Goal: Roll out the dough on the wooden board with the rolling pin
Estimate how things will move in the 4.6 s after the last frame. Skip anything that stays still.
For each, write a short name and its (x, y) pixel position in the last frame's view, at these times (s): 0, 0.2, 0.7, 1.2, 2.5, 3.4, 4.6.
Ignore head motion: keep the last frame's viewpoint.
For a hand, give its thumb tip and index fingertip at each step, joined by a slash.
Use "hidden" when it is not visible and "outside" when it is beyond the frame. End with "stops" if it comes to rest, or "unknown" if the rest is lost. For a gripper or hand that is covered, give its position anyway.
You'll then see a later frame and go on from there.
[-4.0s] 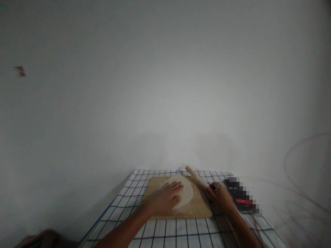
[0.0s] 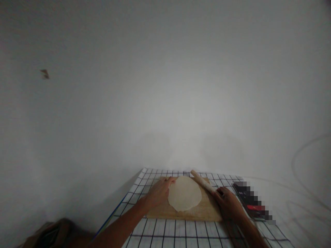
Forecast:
wooden rolling pin: (205, 185) (206, 184) (206, 184) (206, 185) (192, 190) (192, 189) (182, 203)
left hand: (168, 189)/(176, 183) (168, 191)/(178, 184) (168, 190)/(174, 185) (166, 187)/(173, 182) (195, 168)/(195, 174) (195, 173)/(196, 176) (173, 193)/(173, 198)
right hand: (215, 191)/(217, 195) (215, 191)/(217, 195) (215, 191)/(217, 195) (214, 192)/(217, 196) (203, 191)/(200, 191) (204, 191)/(201, 188) (195, 194)/(192, 192)

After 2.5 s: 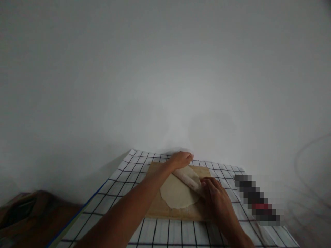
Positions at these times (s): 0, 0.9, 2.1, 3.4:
wooden rolling pin: (188, 181) (189, 180) (177, 199) (177, 177)
left hand: (194, 157)/(192, 162) (193, 162)/(193, 165) (167, 187)/(166, 191) (168, 159)/(168, 160)
right hand: (204, 186)/(199, 184) (204, 186)/(200, 180) (195, 191)/(189, 185) (187, 162)/(187, 164)

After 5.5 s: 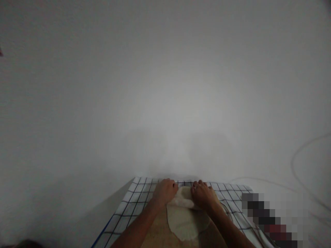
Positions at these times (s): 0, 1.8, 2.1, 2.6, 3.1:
wooden rolling pin: (185, 203) (195, 205) (198, 212) (196, 214) (199, 220)
left hand: (175, 184)/(174, 189) (185, 198)/(186, 194) (190, 202)/(191, 203) (189, 200)/(188, 207) (180, 207)/(195, 202)
right hand: (193, 187)/(194, 187) (209, 210)/(207, 205) (212, 207)/(212, 215) (209, 211)/(211, 217) (215, 208)/(214, 213)

